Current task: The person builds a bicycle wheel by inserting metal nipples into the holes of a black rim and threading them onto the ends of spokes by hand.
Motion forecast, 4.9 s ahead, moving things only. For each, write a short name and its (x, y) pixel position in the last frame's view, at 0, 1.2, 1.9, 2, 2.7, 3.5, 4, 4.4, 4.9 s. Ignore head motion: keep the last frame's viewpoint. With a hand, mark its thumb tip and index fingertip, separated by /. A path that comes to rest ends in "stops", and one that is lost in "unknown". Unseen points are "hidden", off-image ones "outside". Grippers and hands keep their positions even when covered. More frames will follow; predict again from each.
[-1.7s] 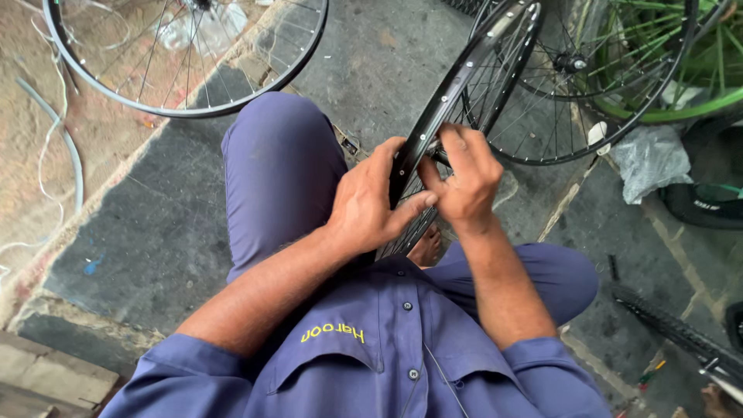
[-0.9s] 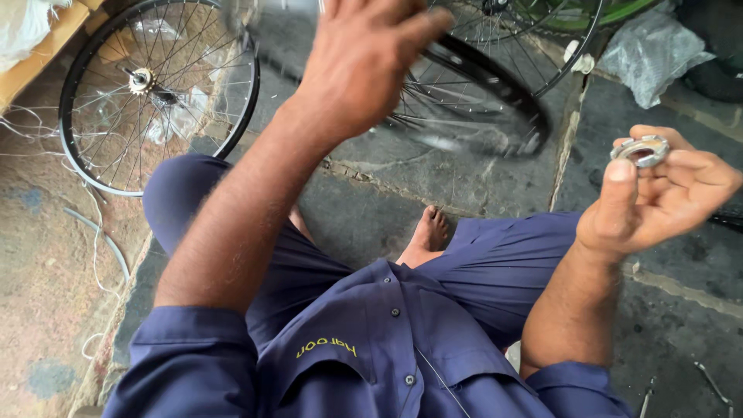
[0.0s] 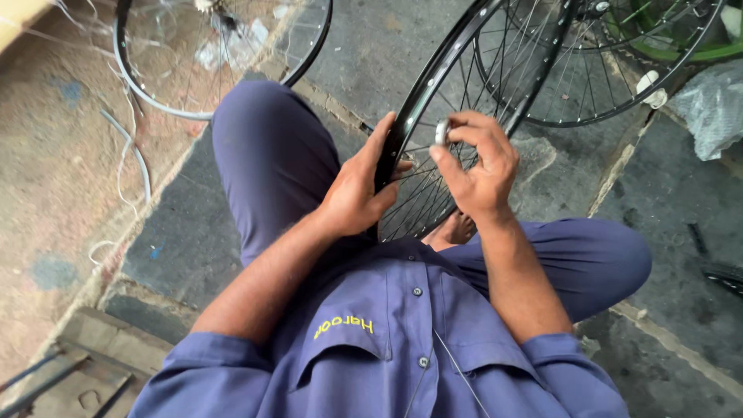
black spoked bicycle wheel: (470, 104) (424, 89) (427, 84) (429, 84) (426, 85) (434, 85) (425, 91) stops
round silver spoke wrench: (442, 132) (419, 120) (428, 121) (434, 129) (425, 123) (442, 129) (435, 127) stops
left hand: (393, 189)/(389, 109) (397, 174)/(378, 113) (403, 183)/(384, 136) (401, 178)/(381, 132) (398, 176)/(378, 131) (402, 183)/(383, 135) (401, 186)/(385, 141) (400, 179)/(382, 135) (400, 178)/(377, 132)
right hand: (433, 146)/(451, 133) (405, 130)/(419, 109) (422, 140)/(413, 112) (406, 139)/(414, 116) (412, 141)/(407, 115) (414, 145)/(422, 122) (386, 134)/(391, 119) (411, 147)/(408, 124) (410, 131)/(427, 117)

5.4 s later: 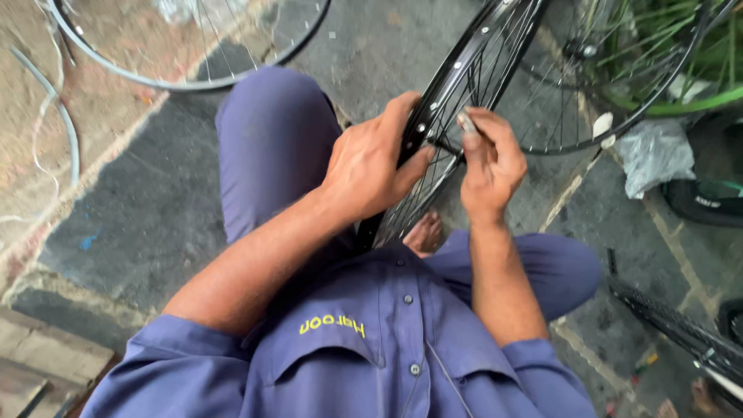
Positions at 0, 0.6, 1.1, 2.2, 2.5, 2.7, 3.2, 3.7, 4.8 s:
black spoked bicycle wheel: (455, 104) (444, 105) (448, 101) (447, 105) (450, 105) (448, 105) (446, 108) (445, 106) (442, 114)
round silver spoke wrench: (467, 122) (438, 144) hidden (438, 152) (444, 147) (447, 144) (429, 157) (444, 144) (434, 123)
left hand: (427, 155)/(412, 95) (420, 179)/(395, 141) (419, 185)/(398, 147) (416, 183)/(397, 146) (420, 195)/(402, 157) (416, 187)/(396, 150) (418, 191)/(395, 162) (413, 185)/(395, 151) (414, 165)/(393, 109)
right hand: (466, 130)/(467, 116) (402, 125)/(421, 119) (433, 156)/(423, 132) (410, 136)/(431, 137) (440, 147)/(418, 115) (422, 168)/(417, 139) (393, 141)/(399, 122) (416, 165)/(415, 141) (443, 135)/(452, 121)

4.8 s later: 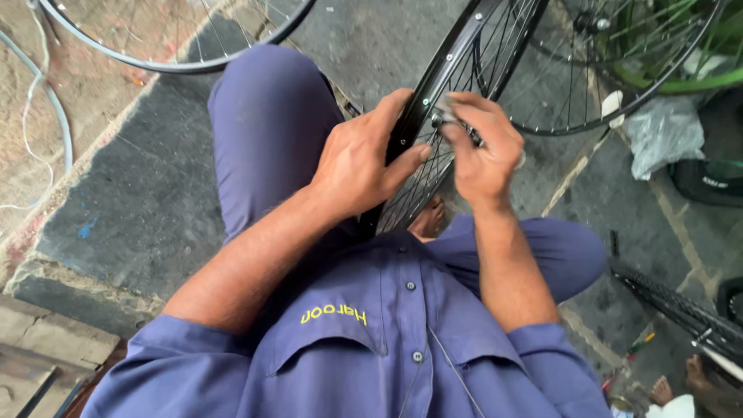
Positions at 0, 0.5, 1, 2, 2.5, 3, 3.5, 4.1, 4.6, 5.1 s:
black spoked bicycle wheel: (455, 102) (461, 99) (461, 89) (466, 91) (465, 92) (466, 93) (462, 96) (483, 113) (462, 102) (466, 95)
round silver spoke wrench: (445, 111) (459, 133) (448, 126) (451, 129) (454, 135) (465, 132) (447, 130) hidden hidden (458, 131)
left hand: (424, 155)/(403, 96) (425, 181)/(401, 137) (424, 180)/(394, 147) (426, 181)/(400, 150) (425, 186)/(396, 153) (425, 180)/(396, 146) (426, 183)/(399, 150) (460, 114)/(447, 58) (434, 164)/(421, 94) (437, 179)/(407, 135)
right hand: (454, 125)/(464, 110) (418, 121)/(439, 106) (421, 110)/(435, 100) (425, 125)/(430, 108) (421, 110)/(448, 117) (434, 141)/(442, 114) (423, 122)/(428, 96) (432, 156)/(440, 148) (453, 115)/(464, 89) (426, 122)/(437, 104)

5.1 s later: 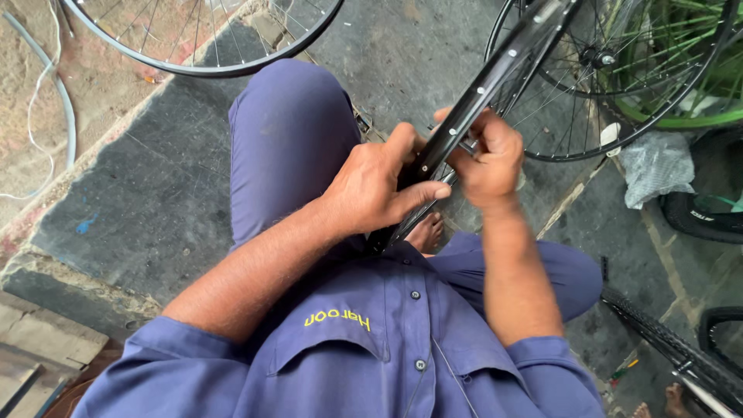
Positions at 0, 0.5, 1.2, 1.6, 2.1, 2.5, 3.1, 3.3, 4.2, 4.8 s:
left hand: (446, 191)/(418, 147) (440, 199)/(419, 149) (442, 189)/(414, 155) (441, 191)/(409, 158) (439, 194)/(408, 160) (483, 101)/(467, 54) (435, 185)/(429, 117) (437, 187)/(426, 117) (439, 196)/(431, 123) (436, 192)/(433, 119)
right hand: (435, 134)/(446, 118) (465, 158)/(455, 121) (427, 131)/(434, 113) (437, 134)/(465, 130) (442, 151)/(445, 125) (449, 138)/(442, 133) (463, 117)/(448, 98) (433, 121)/(455, 123) (444, 151)/(433, 130) (450, 151)/(435, 124)

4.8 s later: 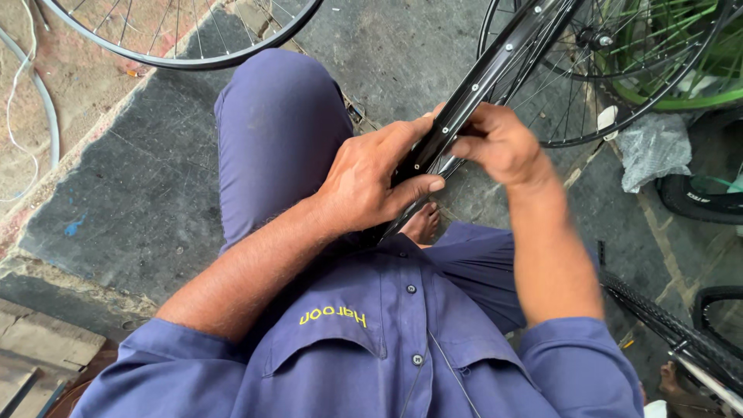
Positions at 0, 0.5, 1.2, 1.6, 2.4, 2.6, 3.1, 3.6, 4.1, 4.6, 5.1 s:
round silver spoke wrench: hidden hidden (454, 129) (464, 137) (464, 147) (453, 132) (463, 136) (459, 135) (456, 134) (456, 144) (462, 139)
left hand: (436, 189)/(433, 114) (483, 90)/(476, 27) (431, 192)/(400, 150) (433, 193)/(401, 151) (431, 190)/(401, 153) stops
right hand: (450, 147)/(434, 118) (456, 110)/(451, 110) (430, 132)/(440, 114) (431, 118)/(448, 116) (441, 131)/(460, 118) (437, 139)/(422, 112) (435, 155)/(440, 130) (457, 133)/(441, 109) (440, 134)/(448, 122) (421, 127)/(454, 128) (431, 152)/(430, 124)

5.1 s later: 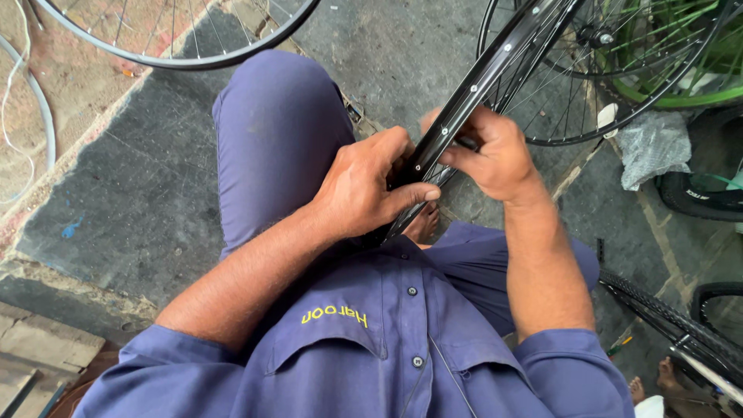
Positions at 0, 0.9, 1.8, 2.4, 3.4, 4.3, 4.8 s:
left hand: (433, 196)/(403, 162) (433, 195)/(402, 158) (433, 194)/(402, 157) (457, 119)/(432, 70) (428, 197)/(411, 148) (426, 196)/(409, 156) (426, 194)/(409, 155)
right hand: (434, 155)/(432, 127) (418, 124)/(455, 118) (418, 126)/(458, 131) (444, 135)/(438, 128) (453, 139)/(461, 119) (449, 160)/(432, 115) (439, 158)/(454, 129)

